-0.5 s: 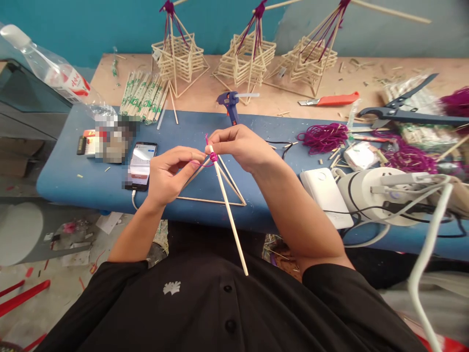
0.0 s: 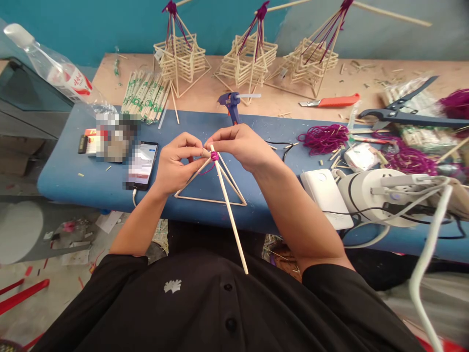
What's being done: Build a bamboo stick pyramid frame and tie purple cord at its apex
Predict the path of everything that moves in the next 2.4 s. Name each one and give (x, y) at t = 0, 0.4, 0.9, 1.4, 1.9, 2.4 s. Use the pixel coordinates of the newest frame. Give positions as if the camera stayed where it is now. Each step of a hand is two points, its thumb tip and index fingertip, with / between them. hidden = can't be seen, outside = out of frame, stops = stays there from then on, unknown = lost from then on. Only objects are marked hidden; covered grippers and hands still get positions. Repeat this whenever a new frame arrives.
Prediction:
purple cord: (213, 156) (215, 157) (214, 157) (217, 159) (219, 166) (212, 158)
left hand: (216, 159)/(213, 156) (224, 169)/(216, 167) (199, 157)/(206, 146) (215, 161)/(222, 153) (224, 166)/(220, 159) (213, 158)/(205, 160)
right hand: (207, 149)/(209, 148) (212, 166)/(214, 160) (219, 166)/(225, 164) (216, 155)/(224, 159) (209, 153)/(212, 162) (244, 152)/(237, 159)

